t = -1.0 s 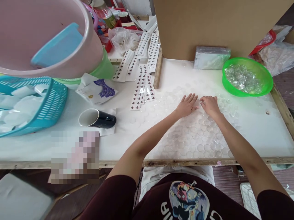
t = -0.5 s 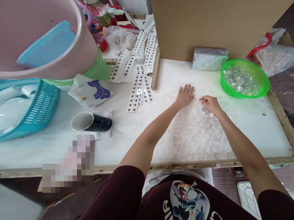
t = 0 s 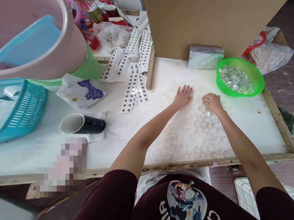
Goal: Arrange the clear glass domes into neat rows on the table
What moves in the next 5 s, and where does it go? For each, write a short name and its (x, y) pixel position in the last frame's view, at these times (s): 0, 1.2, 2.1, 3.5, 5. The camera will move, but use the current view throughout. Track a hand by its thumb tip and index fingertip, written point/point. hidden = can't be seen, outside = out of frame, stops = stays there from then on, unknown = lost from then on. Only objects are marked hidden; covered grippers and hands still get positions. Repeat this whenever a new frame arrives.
clear glass dome: (205, 100) (207, 92) hidden hidden hidden
left hand: (191, 97)/(192, 89) (202, 104)/(204, 104) (199, 102)/(203, 100) (209, 102)/(215, 101) (211, 111)/(214, 111)
right hand: (204, 101)/(202, 100) (208, 94)/(205, 93) (212, 99)/(211, 97) (226, 107)/(221, 104) (219, 100)/(216, 97)

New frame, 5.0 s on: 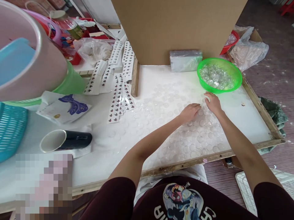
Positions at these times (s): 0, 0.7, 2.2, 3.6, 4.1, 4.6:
left hand: (198, 110)/(201, 110) (185, 107)/(190, 104) (182, 104)/(185, 101) (186, 106)/(189, 107) (187, 110)/(188, 109) (190, 117)/(193, 114)
right hand: (205, 99)/(202, 96) (202, 97)/(198, 95) (192, 102)/(189, 101) (191, 104)/(190, 105) (192, 100)/(190, 97) (199, 117)/(198, 114)

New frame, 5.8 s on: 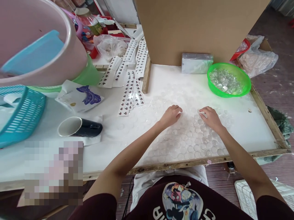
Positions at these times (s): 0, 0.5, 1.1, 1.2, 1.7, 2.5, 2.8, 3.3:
left hand: (179, 113)/(182, 113) (196, 117)/(196, 118) (198, 117)/(197, 117) (197, 115)/(197, 117) (191, 110)/(191, 113) (198, 111)/(202, 111) (198, 107)/(202, 105) (201, 113)/(200, 110)
right hand: (201, 114)/(199, 112) (205, 117)/(204, 114) (205, 118)/(202, 115) (204, 118)/(201, 115) (202, 118)/(199, 117) (206, 114)/(204, 112) (211, 113)/(210, 111) (213, 115)/(210, 113)

